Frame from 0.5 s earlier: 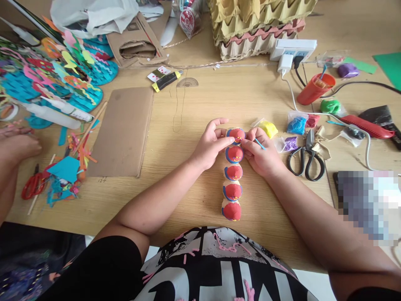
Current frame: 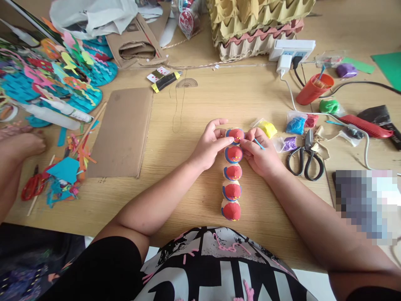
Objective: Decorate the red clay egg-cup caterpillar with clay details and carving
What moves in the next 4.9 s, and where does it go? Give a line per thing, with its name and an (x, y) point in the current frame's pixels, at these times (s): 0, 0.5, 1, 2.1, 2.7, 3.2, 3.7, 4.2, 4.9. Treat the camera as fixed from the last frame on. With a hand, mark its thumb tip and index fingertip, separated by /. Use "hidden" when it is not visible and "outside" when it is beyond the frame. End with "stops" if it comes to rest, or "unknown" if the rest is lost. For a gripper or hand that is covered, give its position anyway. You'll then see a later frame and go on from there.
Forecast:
blue sculpting tool: (259, 144) (259, 144) (259, 145) (266, 139) stops
left hand: (236, 139)/(226, 122) (240, 137)/(226, 122) (234, 130)/(227, 124) (229, 129)/(236, 130) (230, 132)/(239, 132) (231, 131)/(239, 132) stops
right hand: (238, 139)/(252, 141) (239, 141)/(252, 140) (239, 139)/(253, 142) (245, 135)/(249, 138) stops

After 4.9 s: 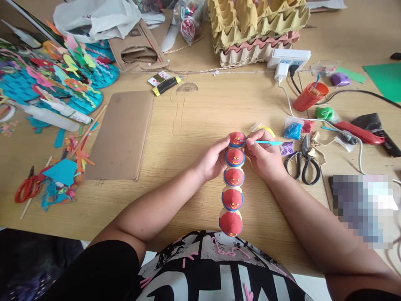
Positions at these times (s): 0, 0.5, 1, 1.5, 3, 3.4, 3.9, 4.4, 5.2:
left hand: (233, 135)/(238, 137) (233, 135)/(238, 138) (233, 135)/(239, 137) (234, 134)/(228, 146) (236, 135)/(232, 145) (235, 135)/(232, 145) (235, 134)/(233, 144) (236, 135)/(233, 144) (231, 131)/(235, 136)

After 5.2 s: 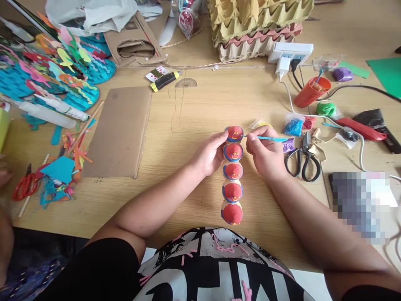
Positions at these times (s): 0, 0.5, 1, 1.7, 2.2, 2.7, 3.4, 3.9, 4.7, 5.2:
blue sculpting tool: (268, 139) hidden hidden (263, 140) (253, 146) (261, 149) (279, 156) (268, 156) (248, 157) (248, 157)
left hand: (231, 128)/(234, 133) (232, 129)/(237, 132) (232, 130)/(237, 133) (234, 131)/(230, 130) (221, 138)/(231, 130) (221, 134)/(227, 127) (241, 146)/(240, 142) (236, 140)/(233, 142) (230, 138)/(233, 135) (232, 139)/(233, 136)

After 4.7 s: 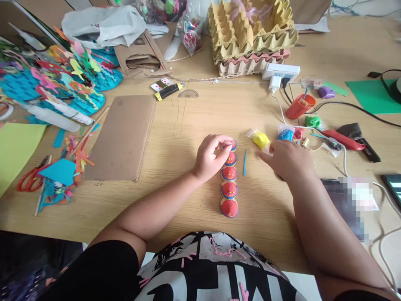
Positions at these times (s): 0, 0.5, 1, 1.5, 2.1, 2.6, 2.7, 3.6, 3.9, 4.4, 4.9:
small bag of purple clay: hidden hidden (272, 147) (247, 144) (249, 144) (246, 140) (236, 146) (246, 149) (247, 148) (246, 150) (250, 158)
left hand: (229, 145)/(231, 142) (230, 146)/(231, 144) (235, 150)/(241, 153) (243, 152)/(246, 153) (243, 151)/(244, 153) (242, 150)/(240, 155) (241, 149)/(235, 155) (234, 142)/(235, 139) (236, 147)/(234, 146) (235, 148)/(241, 146) (239, 150)/(235, 151)
right hand: (261, 151)/(271, 154) (267, 155)/(267, 156) (275, 154)/(277, 161) (250, 152)/(253, 162) (244, 154)/(246, 163) (244, 154)/(246, 164) (245, 154)/(247, 164) (234, 160)/(238, 140) (234, 161)/(238, 139) (239, 164)/(234, 144) (253, 157)/(242, 165)

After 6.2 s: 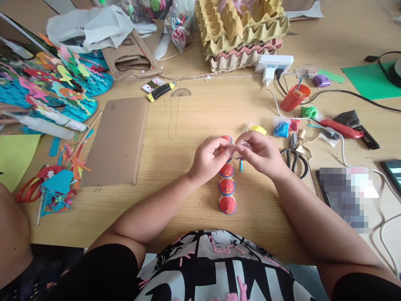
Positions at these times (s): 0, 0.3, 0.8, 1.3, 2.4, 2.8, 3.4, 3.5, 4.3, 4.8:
red clay egg-cup caterpillar: (226, 171) (226, 171) (226, 171) (226, 171) (227, 163) (230, 158) (230, 158) (230, 158) (230, 158) (220, 160)
small bag of purple clay: (237, 152) (237, 152) (237, 150) (274, 124) (262, 121) stops
bag of green clay: (309, 112) (309, 112) (309, 112) (309, 112) (309, 112) (309, 112) (310, 111) (309, 111) (253, 124) (238, 128)
left hand: (238, 148)/(232, 149) (236, 147)/(230, 150) (235, 147)/(232, 150) (210, 129)/(208, 124) (214, 135)/(212, 123) (211, 133)/(211, 123) (210, 133)/(210, 123) (210, 133)/(210, 123) (218, 138)/(216, 126) (218, 138)/(217, 128)
right hand: (235, 149)/(238, 149) (235, 145)/(238, 151) (238, 146)/(243, 156) (272, 121)/(269, 122) (232, 142)/(238, 148) (276, 126)/(279, 124) (300, 116)/(310, 109) (298, 117)/(306, 110) (257, 126)/(252, 123) (241, 127)/(242, 125)

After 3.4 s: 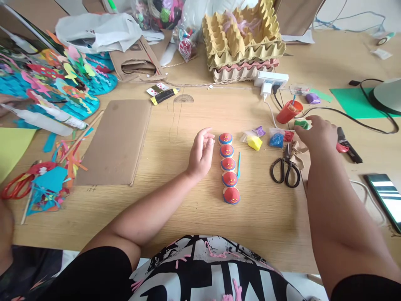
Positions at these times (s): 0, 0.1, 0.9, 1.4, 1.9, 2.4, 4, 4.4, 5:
red clay egg-cup caterpillar: (228, 165) (228, 165) (228, 165) (218, 166) (221, 165) stops
bag of green clay: (303, 125) (302, 125) (252, 134) (238, 136) (233, 132) (235, 132) (283, 125) stops
bag of black clay: (340, 134) (340, 134) (340, 134) (340, 134) (340, 134) (340, 134) (340, 134) (329, 134) (279, 134)
left hand: (210, 139)/(211, 130) (211, 139)/(211, 130) (218, 144)/(216, 133) stops
right hand: (293, 129)/(302, 123) (292, 129)/(299, 123) (255, 136)/(250, 132) (241, 135)/(241, 133) (236, 131)/(233, 132) (237, 132)/(237, 130) (334, 133)/(342, 125) unknown

